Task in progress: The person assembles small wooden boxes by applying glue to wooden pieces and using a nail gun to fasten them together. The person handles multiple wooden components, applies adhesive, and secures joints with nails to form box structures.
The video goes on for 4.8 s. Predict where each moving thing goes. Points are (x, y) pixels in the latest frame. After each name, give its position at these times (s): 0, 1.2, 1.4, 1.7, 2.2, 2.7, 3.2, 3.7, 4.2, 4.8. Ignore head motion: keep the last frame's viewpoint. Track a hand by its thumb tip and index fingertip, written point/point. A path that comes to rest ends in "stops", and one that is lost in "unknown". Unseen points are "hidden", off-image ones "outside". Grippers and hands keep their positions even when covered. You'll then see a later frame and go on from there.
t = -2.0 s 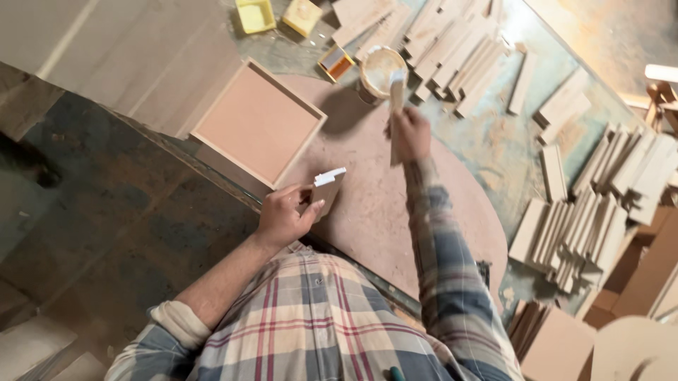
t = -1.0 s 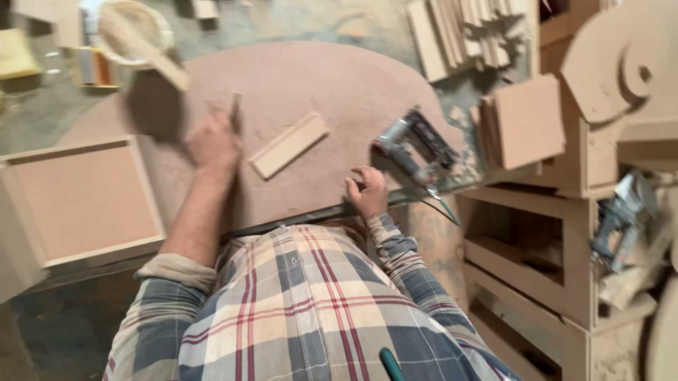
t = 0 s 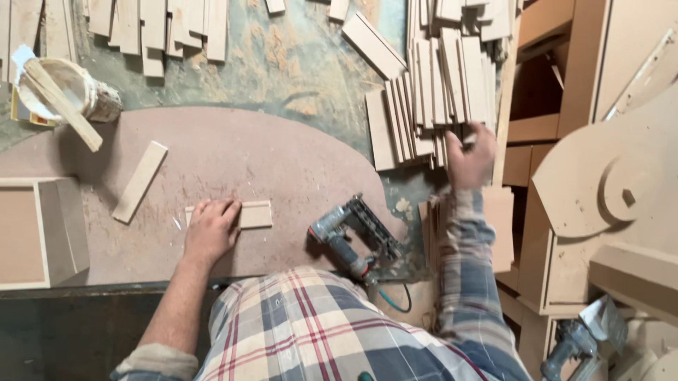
grooved wooden strip with glued ends: (230, 215) (227, 267) (205, 264) (205, 264) (205, 264) (205, 264) (205, 264) (228, 240) (231, 236) (237, 235)
thin square MDF panel: (495, 225) (334, 227) (313, 222) (216, 207) (213, 172) (263, 276) (260, 272) (262, 263) (257, 261) (255, 259)
thin square MDF panel: hidden (359, 279) (357, 265) (473, 200) (492, 245) stops
left hand: (236, 226)/(238, 201) (261, 270)/(252, 238) (258, 245)/(253, 235) (189, 250)/(186, 246) (166, 206)/(164, 204) (200, 256)/(207, 256) (207, 275)/(206, 267) (226, 254)/(224, 247) (227, 249)/(225, 247) (227, 256)/(221, 246)
right hand: (448, 134)/(468, 122) (374, 258)/(381, 243) (387, 247)/(377, 230) (480, 217)/(467, 206) (449, 230)/(445, 229) (317, 235)/(321, 215) (299, 252)/(291, 240) (299, 247)/(295, 235) stops

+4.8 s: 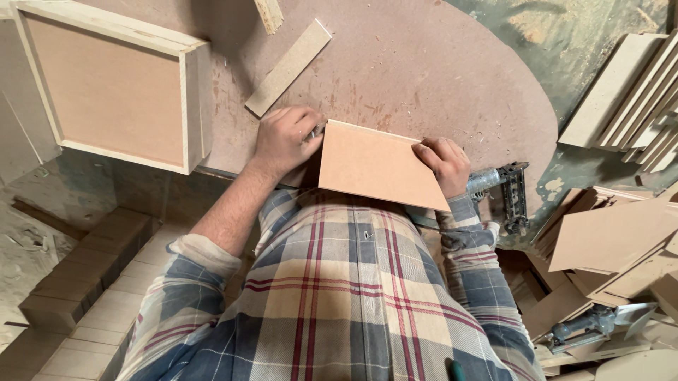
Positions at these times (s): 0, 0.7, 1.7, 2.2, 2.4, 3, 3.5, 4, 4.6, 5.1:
grooved wooden strip with glued ends: (373, 130) (376, 143) (369, 145) (369, 135) (368, 134) (355, 214) stops
grooved wooden strip with glued ends: (288, 68) (288, 68) (287, 124) (299, 131) (302, 130) (286, 237) (364, 323) (484, 321) (364, 304) (362, 286)
thin square MDF panel: (378, 165) (382, 175) (385, 167) (386, 159) (380, 158) (363, 294) (363, 294) (370, 211) (355, 206) (356, 202)
left hand: (319, 134)/(318, 120) (301, 125)/(302, 109) (300, 112)/(299, 102) (302, 120)/(298, 115) (308, 120)/(302, 115) (277, 184)/(277, 172) (324, 227)/(327, 218) (326, 142)/(326, 126) (343, 132)/(350, 127) (341, 128)/(354, 121)
right hand: (414, 160)/(415, 146) (428, 168)/(436, 155) (390, 178)/(391, 146) (391, 171)/(390, 140) (392, 172)/(390, 140) (374, 236)/(368, 230) (399, 251)/(401, 234) (491, 278)/(492, 252) (413, 243)/(369, 239) (412, 232)/(368, 227)

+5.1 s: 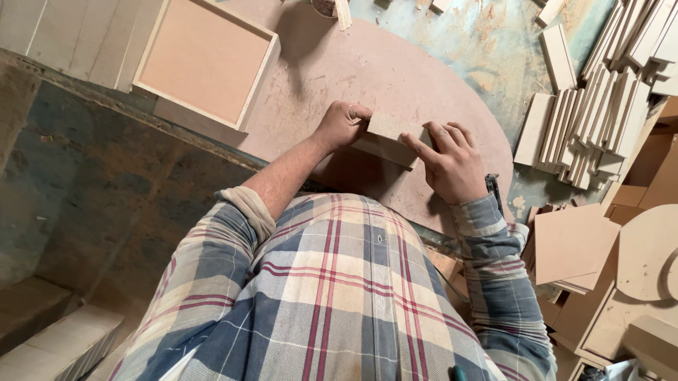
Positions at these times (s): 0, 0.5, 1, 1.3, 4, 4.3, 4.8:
grooved wooden strip with glued ends: (411, 134) (411, 134) (414, 131) (421, 131) (425, 154) stops
thin square MDF panel: (383, 144) (383, 142) (384, 138) (383, 136) (399, 158) stops
wooden side strip: hidden hidden hidden hidden outside (284, 121) (302, 155)
wooden side strip: hidden hidden hidden hidden (502, 168) (483, 163) (452, 180)
left hand: (364, 123)/(374, 118) (369, 122)/(378, 119) (370, 120)/(372, 116) (370, 118)/(369, 114) outside (294, 115)/(285, 103) (322, 160)/(312, 149)
right hand: (425, 153)/(401, 133) (426, 154)/(400, 133) (419, 158)/(400, 128) (397, 166)/(406, 120) (526, 173)/(561, 158) (492, 163)/(521, 144) (462, 182)/(475, 173)

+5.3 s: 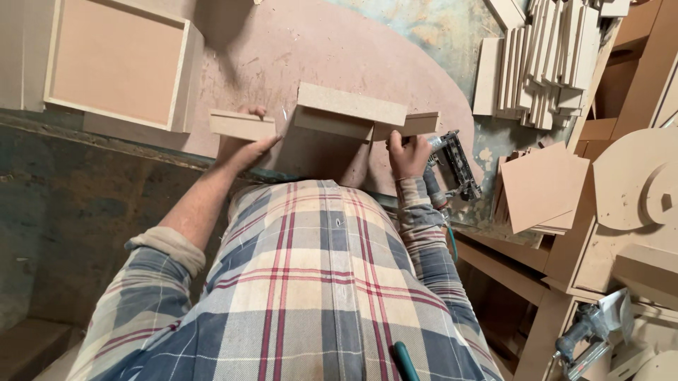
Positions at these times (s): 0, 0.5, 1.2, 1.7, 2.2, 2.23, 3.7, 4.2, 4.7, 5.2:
grooved wooden strip with glued ends: (333, 125) (333, 125) (333, 125) (333, 125) (333, 125) (333, 125) hidden hidden (350, 79) (345, 77)
grooved wooden strip with glued ends: (352, 104) (352, 104) (352, 104) (352, 106) (356, 104) (357, 98) (339, 102) (304, 98) (383, 57) (371, 60)
thin square MDF panel: (339, 116) (339, 116) (339, 116) (344, 118) (346, 116) (347, 111) (347, 92) (313, 95) (364, 54) (355, 58)
wooden side strip: (243, 126) (260, 109) (300, 102) (303, 98) (301, 98) (302, 89) (363, 63) hidden hidden hidden
wooden side strip: (411, 125) (403, 131) (410, 127) (409, 129) (406, 132) (408, 126) (379, 145) hidden hidden hidden
pneumatic nail gun with red cap: (447, 167) (447, 167) (447, 167) (447, 167) (447, 167) (447, 167) (447, 167) (447, 167) (447, 167) (429, 165)
left hand: (278, 140)/(262, 116) (284, 126)/(277, 99) (303, 118)/(302, 97) (298, 115)/(302, 84) (299, 117)/(298, 87) (300, 118)/(297, 87) (371, 144)/(363, 135) (345, 149)/(338, 144) (350, 137)/(355, 122) (353, 141)/(349, 130)
right hand: (394, 132)/(398, 136) (386, 133)/(391, 139) (380, 136)/(384, 135) (376, 141)/(380, 137) (377, 140)/(378, 132) (376, 139)/(377, 132) (398, 148)/(395, 126) (363, 149)/(360, 138) (398, 149)/(423, 123) (419, 172)/(433, 164)

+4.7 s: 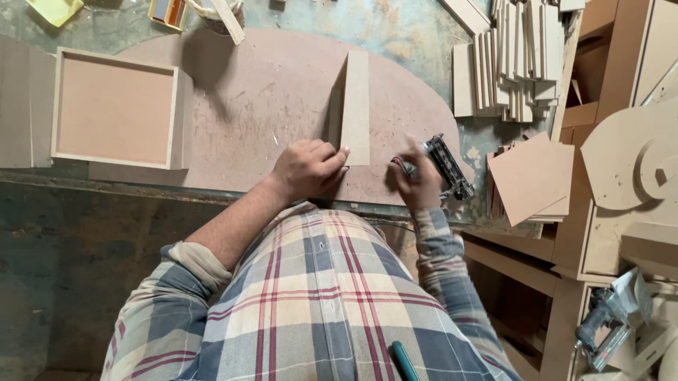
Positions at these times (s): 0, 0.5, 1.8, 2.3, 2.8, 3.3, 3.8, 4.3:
grooved wooden strip with glued ends: (335, 114) (329, 113) (317, 114) (318, 113) (317, 117) (313, 123) (319, 121) hidden
grooved wooden strip with glued ends: (356, 108) (350, 114) (355, 107) (359, 107) (359, 109) (357, 108) (364, 110) (314, 110)
thin square MDF panel: (342, 95) (336, 101) (335, 105) (338, 104) (338, 107) (335, 115) (343, 115) (328, 117)
pneumatic nail gun with red cap: (440, 167) (424, 177) (411, 192) (413, 191) (411, 191) (404, 191) (407, 194) (427, 149)
left hand: (344, 166)/(345, 152) (347, 169)/(342, 160) (351, 164)/(344, 164) (350, 166)/(347, 162) (348, 165)/(349, 158) (347, 168)/(350, 159) (348, 181)/(355, 159) (328, 161)/(300, 126)
right hand: (391, 167)/(411, 139) (417, 184)/(428, 174) (423, 181)/(420, 202) (425, 181)/(419, 205) (423, 182)/(420, 210) (412, 185)/(411, 208) (411, 187)/(415, 210) (416, 159)/(437, 151)

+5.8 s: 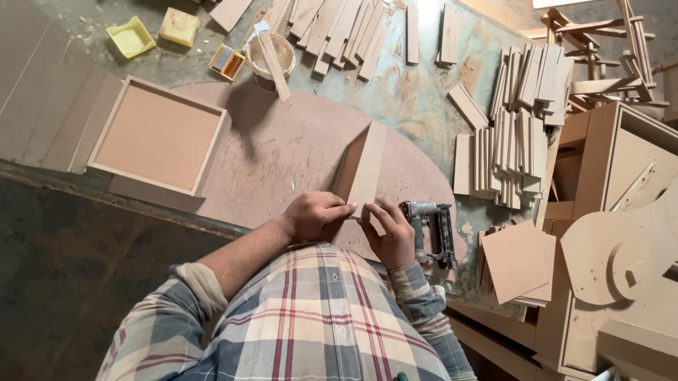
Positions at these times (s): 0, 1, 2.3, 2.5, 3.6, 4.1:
thin square MDF panel: (350, 169) (351, 165) (354, 158) stops
pneumatic nail gun with red cap: (429, 231) (429, 231) (417, 246) (414, 240) (402, 235) (401, 234)
left hand: (346, 214)/(356, 206) (352, 213)/(352, 208) (352, 210)/(358, 205) (353, 210)/(357, 205) (348, 226)/(366, 188) (348, 225)/(366, 188)
right hand: (363, 218)/(368, 202) (370, 220)/(380, 202) (430, 246)/(425, 264) (425, 237)/(419, 259) (415, 231)/(411, 251) (415, 231)/(409, 242)

